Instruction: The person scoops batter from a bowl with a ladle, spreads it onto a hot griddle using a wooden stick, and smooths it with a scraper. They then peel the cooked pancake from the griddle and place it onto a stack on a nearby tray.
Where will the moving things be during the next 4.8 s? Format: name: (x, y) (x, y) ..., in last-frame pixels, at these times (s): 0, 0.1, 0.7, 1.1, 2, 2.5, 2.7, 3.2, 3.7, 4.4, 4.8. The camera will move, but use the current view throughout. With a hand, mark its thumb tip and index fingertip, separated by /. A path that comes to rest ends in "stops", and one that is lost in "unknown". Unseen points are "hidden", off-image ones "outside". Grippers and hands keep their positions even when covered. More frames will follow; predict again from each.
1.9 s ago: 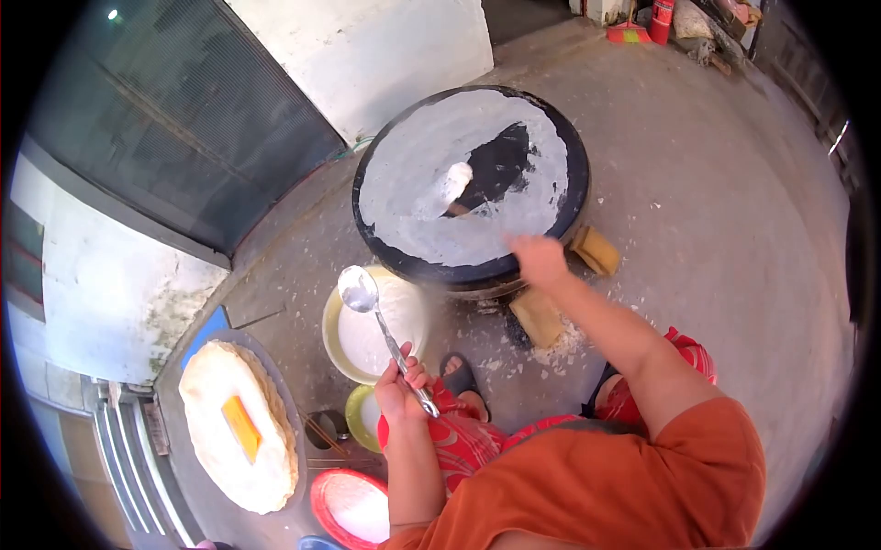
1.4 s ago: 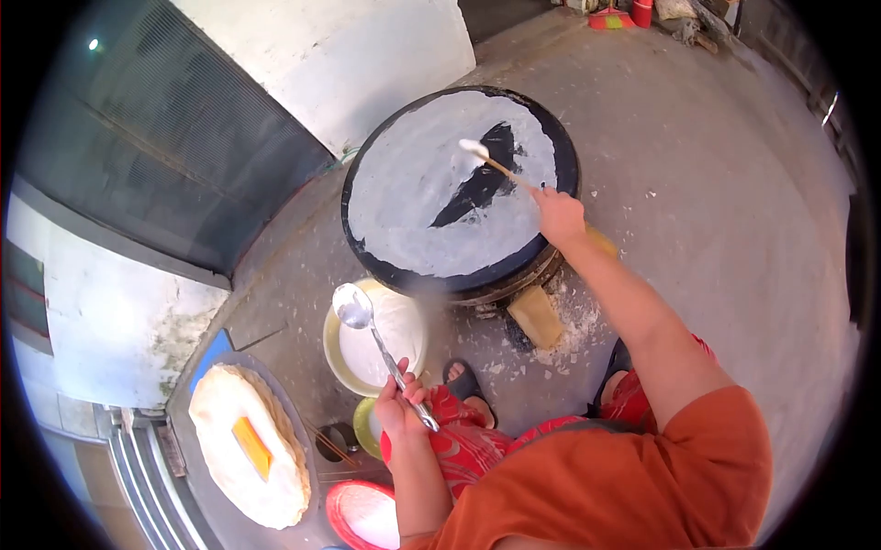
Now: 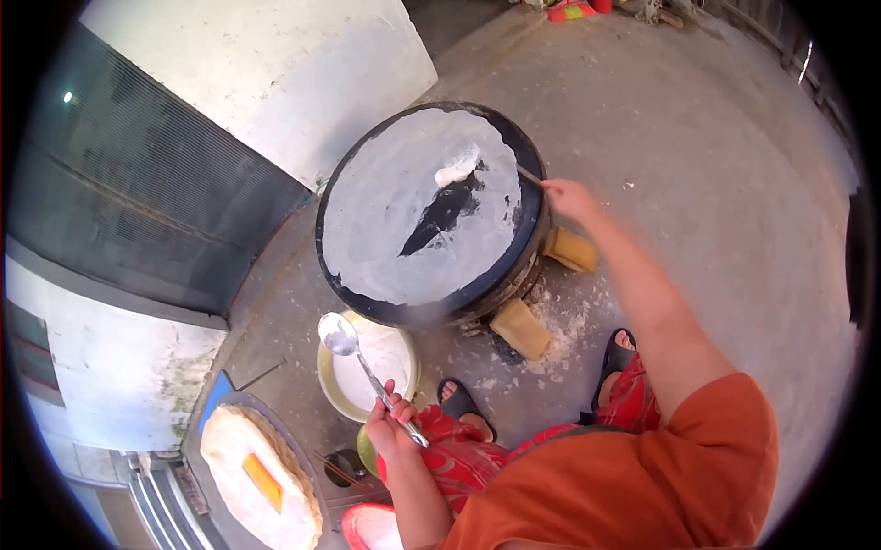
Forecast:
metal ladle: (370, 377) (372, 376) (372, 384) (370, 386) (369, 388) (371, 382) (374, 382) (380, 381) (404, 375) (410, 338) (346, 377)
long wooden spreading stick: (537, 180) (520, 203) (510, 223) (511, 245) (512, 249) (536, 220) (545, 211) (531, 252) (537, 269) (459, 315) (461, 366)
left hand: (377, 398)/(389, 382) (378, 397)/(390, 382) (378, 401)/(389, 387) (376, 403)/(388, 389) (375, 404)/(387, 391) (376, 402)/(388, 388) (378, 400)/(391, 387) (382, 400)/(397, 386) (410, 396)/(423, 387) (413, 354)/(425, 344) (348, 408)/(366, 389)
right hand: (543, 196)/(535, 194) (534, 203)/(526, 200) (514, 238)/(508, 232) (524, 253)/(509, 242) (530, 277)/(513, 253) (554, 233)/(547, 219) (564, 222)/(557, 215) (558, 258)/(550, 249) (550, 297)/(542, 289) (495, 332)/(486, 319) (493, 362)/(485, 349)

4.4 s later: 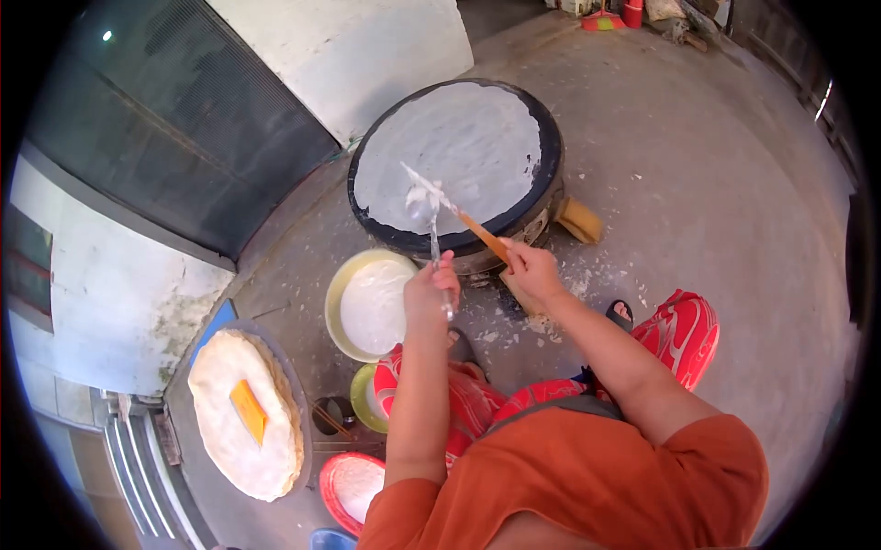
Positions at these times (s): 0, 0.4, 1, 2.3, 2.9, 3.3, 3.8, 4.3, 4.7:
metal ladle: (435, 247) (375, 264) (334, 333) (359, 341) (363, 346) (363, 348) (368, 344) (367, 339) (375, 337)
long wooden spreading stick: (482, 234) (474, 293) (435, 295) (403, 295) (408, 293) (412, 296) (410, 295) (417, 289) (426, 274)
left hand: (435, 263)/(448, 255) (370, 296)/(390, 281) (334, 358)/(346, 347) (361, 355)/(369, 351) (366, 360)/(374, 357) (369, 360)/(375, 362) (374, 358)/(380, 361) (372, 355)/(380, 352) (379, 350)/(387, 348)
right hand: (512, 251)/(504, 242) (505, 291)/(498, 279) (467, 305)/(452, 289) (427, 295)/(408, 287) (436, 294)/(419, 289) (439, 297)/(423, 292) (435, 297)/(420, 292) (444, 290)/(427, 285) (467, 280)/(450, 269)

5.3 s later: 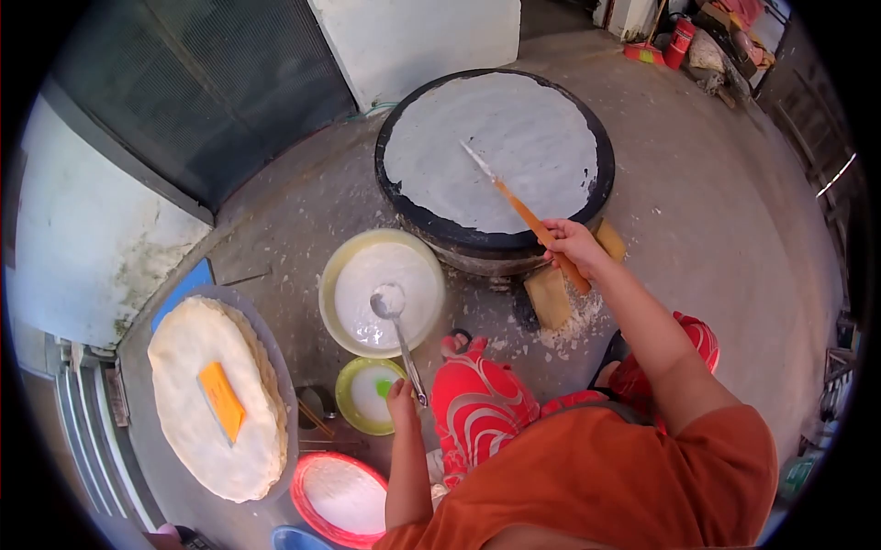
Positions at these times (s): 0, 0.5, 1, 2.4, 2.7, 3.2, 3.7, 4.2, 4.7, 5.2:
long wooden spreading stick: (526, 214) (529, 190) (535, 225) (592, 245) (604, 246) (588, 248) (559, 224) (533, 172) (525, 166) (446, 263)
left hand: (407, 381)/(403, 379) (440, 414)/(428, 393) (452, 412)/(434, 387) (452, 412)/(437, 386) (451, 412)/(437, 387) (449, 411)/(435, 386) (445, 411)/(429, 386) (442, 408)/(427, 383) (437, 406)/(422, 382) (431, 408)/(416, 383)
right hand: (548, 245)/(544, 221) (549, 214)/(539, 197) (551, 237)/(538, 223) (602, 269)/(602, 251) (617, 271)/(614, 255) (601, 283)/(599, 261) (585, 270)/(580, 246) (551, 193)/(541, 179) (544, 184)/(536, 177) (485, 276)/(470, 263)

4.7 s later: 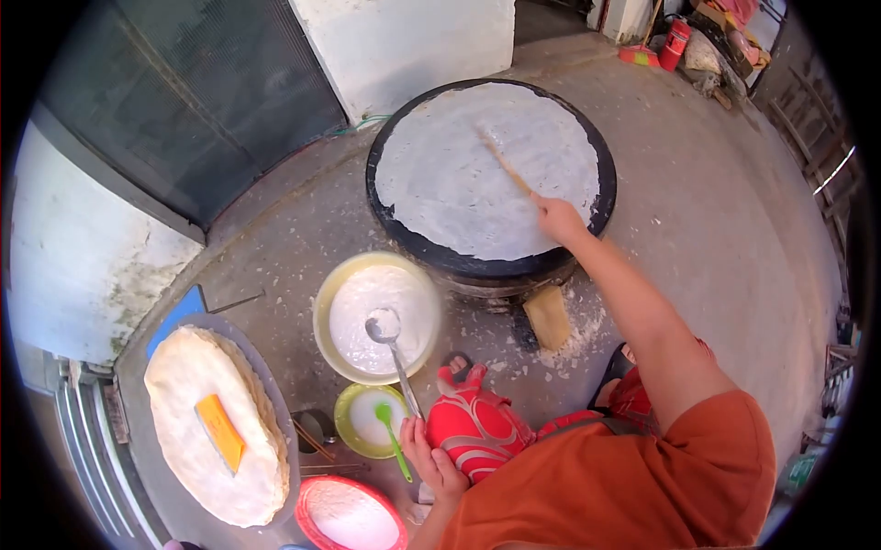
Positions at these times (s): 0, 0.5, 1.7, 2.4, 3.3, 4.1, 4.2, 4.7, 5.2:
long wooden spreading stick: (523, 186) (444, 290) (417, 322) stops
orange scraper with metal blade: (220, 433) (220, 433) (202, 429) (545, 208) (605, 140) (540, 78) (517, 71) (361, 149) (525, 303)
left hand: (437, 449)/(421, 423) (432, 450)/(416, 424) (201, 438)/(202, 445) (466, 435)/(432, 409) (462, 384)/(437, 363) (449, 332)/(428, 327) (445, 330)/(426, 327) (441, 349)/(418, 336) (455, 396)/(431, 376)
right hand: (544, 206)/(536, 199) (484, 307)/(468, 293) (531, 363)/(527, 354) (563, 225)/(566, 217) (615, 142)/(625, 123) (552, 75)/(551, 59) (530, 68)/(525, 53) (378, 133)/(355, 128) (526, 318)/(522, 315)

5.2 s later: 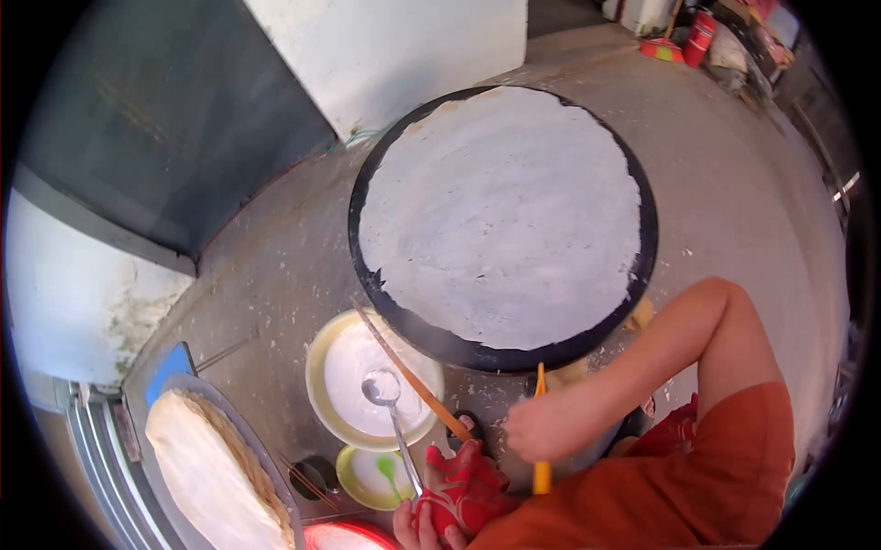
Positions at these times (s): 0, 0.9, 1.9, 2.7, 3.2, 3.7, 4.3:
orange scraper with metal blade: (541, 426) (534, 381) (511, 339) (477, 263) (551, 387) (613, 370) (476, 287)
large thin pancake: (500, 217) (500, 217) (512, 199) (515, 186) (516, 218) (503, 262) (260, 443)
left hand: (451, 523)/(426, 505) (494, 533)/(475, 512) (485, 302)/(483, 299) (476, 225)/(471, 217) (486, 349)/(504, 336) (419, 365)/(416, 360) unknown
right hand: (540, 443)/(535, 437) (589, 408)/(602, 383) (566, 377)/(559, 371) (512, 293)/(509, 289) (620, 404)/(608, 392) (687, 402)/(668, 379) (437, 249)/(474, 61)

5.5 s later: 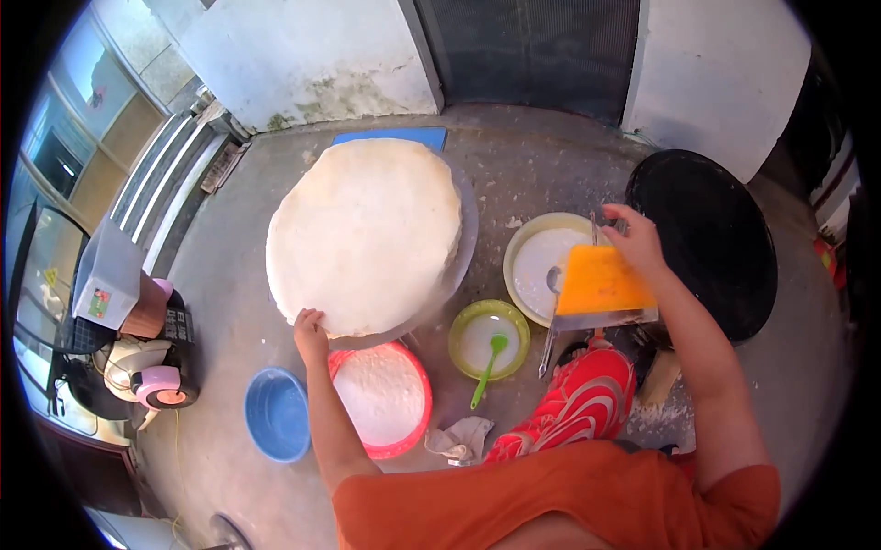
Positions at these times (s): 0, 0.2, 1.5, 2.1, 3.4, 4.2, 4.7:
long wooden spreading stick: (596, 241) (596, 241) (599, 288) (710, 283) (555, 321) (556, 326) (607, 326)
orange scraper with metal blade: (604, 286) (630, 266) (411, 234) stops
green silicone brush: (487, 371) (487, 371) (487, 371) (493, 363) (502, 353) stops
left hand: (317, 326)/(322, 315) (317, 325)/(322, 312) (454, 316)/(446, 305) (492, 384)/(476, 367) (498, 384)/(496, 388) (497, 392)/(494, 396) (511, 374)/(502, 375)
right hand: (607, 229)/(607, 210) (643, 227)/(644, 238) (592, 332)/(612, 323) (689, 322)/(701, 298) (573, 334)/(560, 323) (570, 331)/(562, 326) (638, 331)/(629, 324)

